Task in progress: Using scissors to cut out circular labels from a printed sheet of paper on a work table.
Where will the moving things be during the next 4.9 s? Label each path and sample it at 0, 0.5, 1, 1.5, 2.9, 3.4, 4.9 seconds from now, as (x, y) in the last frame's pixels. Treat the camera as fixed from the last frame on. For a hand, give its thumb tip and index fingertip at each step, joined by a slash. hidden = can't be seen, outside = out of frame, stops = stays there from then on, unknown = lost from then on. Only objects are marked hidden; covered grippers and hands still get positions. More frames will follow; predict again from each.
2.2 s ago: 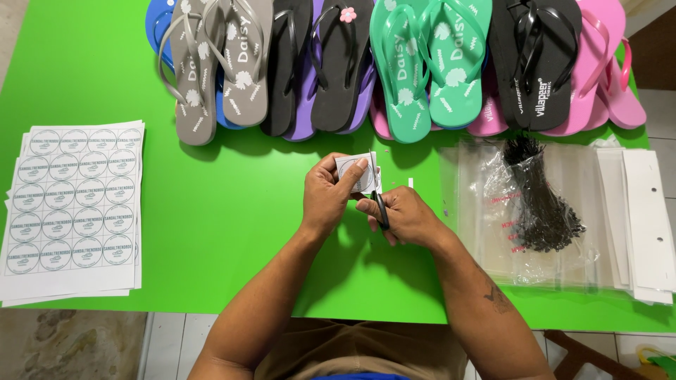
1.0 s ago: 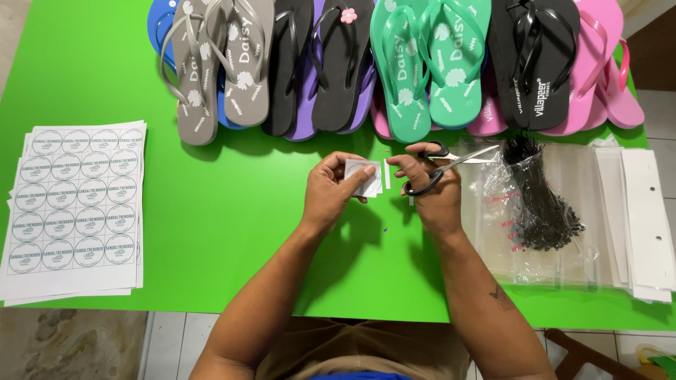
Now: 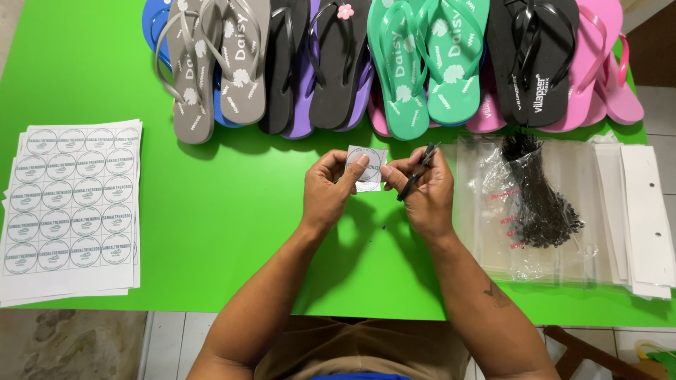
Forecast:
black-handled scissors: (419, 167) (381, 190) (374, 198) stops
small square printed label: (364, 166) (348, 149) stops
left hand: (368, 159)/(363, 163) (354, 150)/(350, 159) stops
right hand: (385, 166)/(408, 161) (370, 190)/(362, 216) (357, 203)/(361, 226) (356, 201)/(362, 227) stops

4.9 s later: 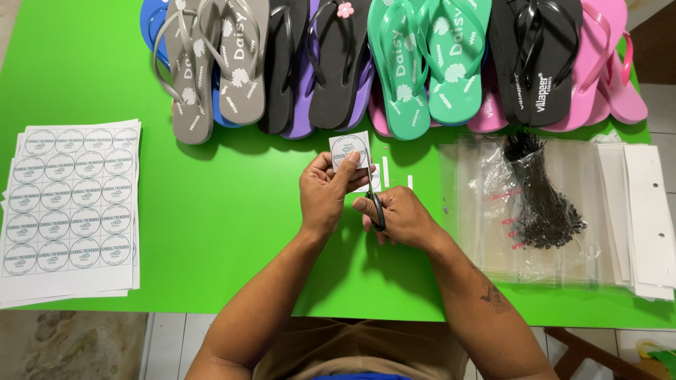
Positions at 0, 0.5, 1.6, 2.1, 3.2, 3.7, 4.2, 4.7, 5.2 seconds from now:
small square printed label: (350, 151) (345, 154) (347, 159) (351, 161) (350, 160) (354, 163) stops

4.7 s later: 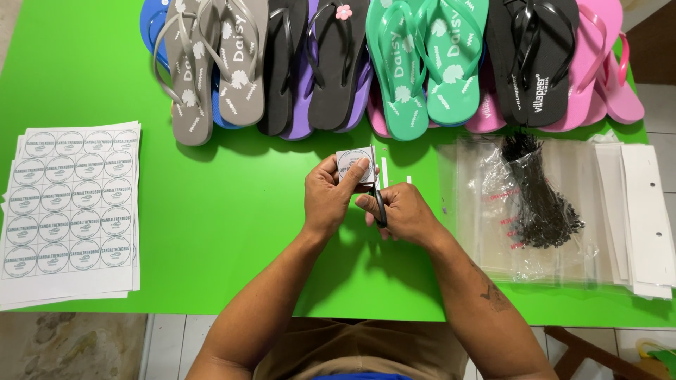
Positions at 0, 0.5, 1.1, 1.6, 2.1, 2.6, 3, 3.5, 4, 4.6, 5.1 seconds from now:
black-handled scissors: (378, 194) (377, 193) (397, 181) (472, 163) (470, 161) (463, 163) (456, 164) (442, 165) (444, 165) (439, 167) (405, 195)
small square printed label: (355, 166) (355, 166) (359, 169) (363, 173) (364, 177) (330, 164) (317, 166) stops
small square printed label: (370, 185) (370, 185) (370, 185) (370, 185) (369, 179) (331, 166) (318, 169) stops
printed sheet of circular labels: (70, 212) (70, 212) (70, 212) (70, 212) (70, 212) (70, 212) (70, 212) (70, 212) (73, 209) (145, 205) (298, 163)
left hand: (363, 159)/(359, 163) (364, 159)/(360, 163) (369, 163)/(367, 164) (366, 164)/(356, 175) (379, 185)/(358, 154) (341, 172)/(328, 158) (257, 174)/(233, 162) (117, 174)/(94, 186) (118, 176)/(122, 151) (132, 146)/(104, 141) (223, 116)/(223, 120)
right hand: (355, 196)/(369, 224) (355, 195)/(369, 225) (389, 158)/(361, 195) (483, 151)/(431, 153) (478, 148)/(428, 152) (464, 147)/(420, 153) (454, 147)/(414, 156) (440, 149)/(402, 162) (441, 150)/(403, 161) (428, 155)/(397, 162) (350, 211)/(406, 213)

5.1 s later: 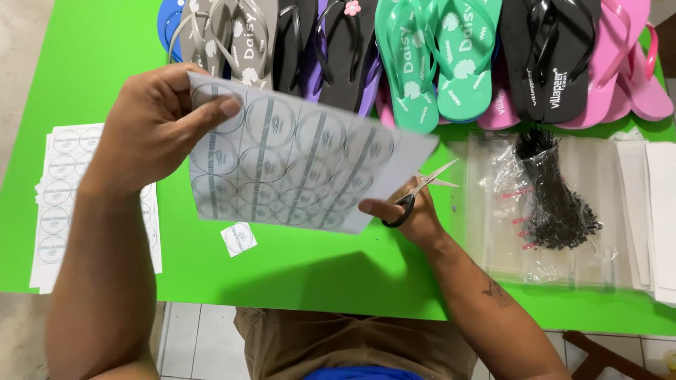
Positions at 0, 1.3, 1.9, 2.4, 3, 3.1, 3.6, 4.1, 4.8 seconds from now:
black-handled scissors: (414, 192) (499, 159) (499, 160) (498, 160) (501, 157) (499, 156) (463, 157) (459, 158) (465, 159)
small square printed label: (239, 239) (303, 206) (317, 162) (328, 169) stops
printed sheet of circular labels: (301, 158) (419, 83) (416, 83) (413, 85) (392, 111) (387, 109) (363, 207) (347, 81) (327, 94)
left hand: (232, 111)/(231, 115) (304, 223)/(297, 186) (322, 156)/(318, 159) (359, 186)/(316, 161) (358, 167)/(350, 171) (351, 150)/(343, 143) (296, 162)/(308, 164) (279, 125)/(278, 126) (327, 135)/(336, 135)
right hand: (358, 206)/(414, 210) (458, 133)/(490, 147) (460, 135)/(492, 148) (453, 135)/(488, 147) (453, 132)/(488, 127) (444, 132)/(486, 117) (410, 173)/(431, 141) (450, 141)/(436, 141) (433, 151)/(450, 144)

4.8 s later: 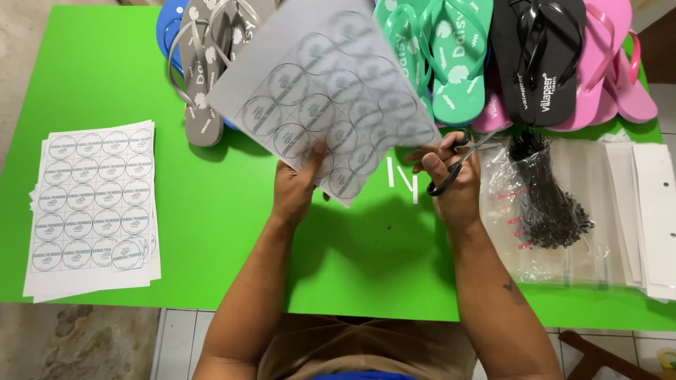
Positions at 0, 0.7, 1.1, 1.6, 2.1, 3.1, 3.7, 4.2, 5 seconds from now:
black-handled scissors: (458, 161) (446, 162) (433, 163) (440, 160) (383, 203) (382, 200) (381, 198) stops
printed sheet of circular labels: (325, 100) (345, 112) (350, 112) (338, 112) (278, 95) (306, 105) (308, 105) (308, 101) (302, 101)
left hand: (325, 141)/(333, 140) (355, 159)/(361, 154) (341, 154)/(352, 173) (362, 168)/(371, 174) (334, 162)/(324, 151) (361, 168)/(353, 165) (362, 170)/(355, 167) (363, 170)/(355, 166) (358, 168)/(351, 163)
right hand: (427, 155)/(444, 147) (408, 158)/(439, 146) (405, 164)/(431, 152) (414, 153)/(442, 144) (370, 211)/(373, 230) (362, 203)/(372, 227) stops

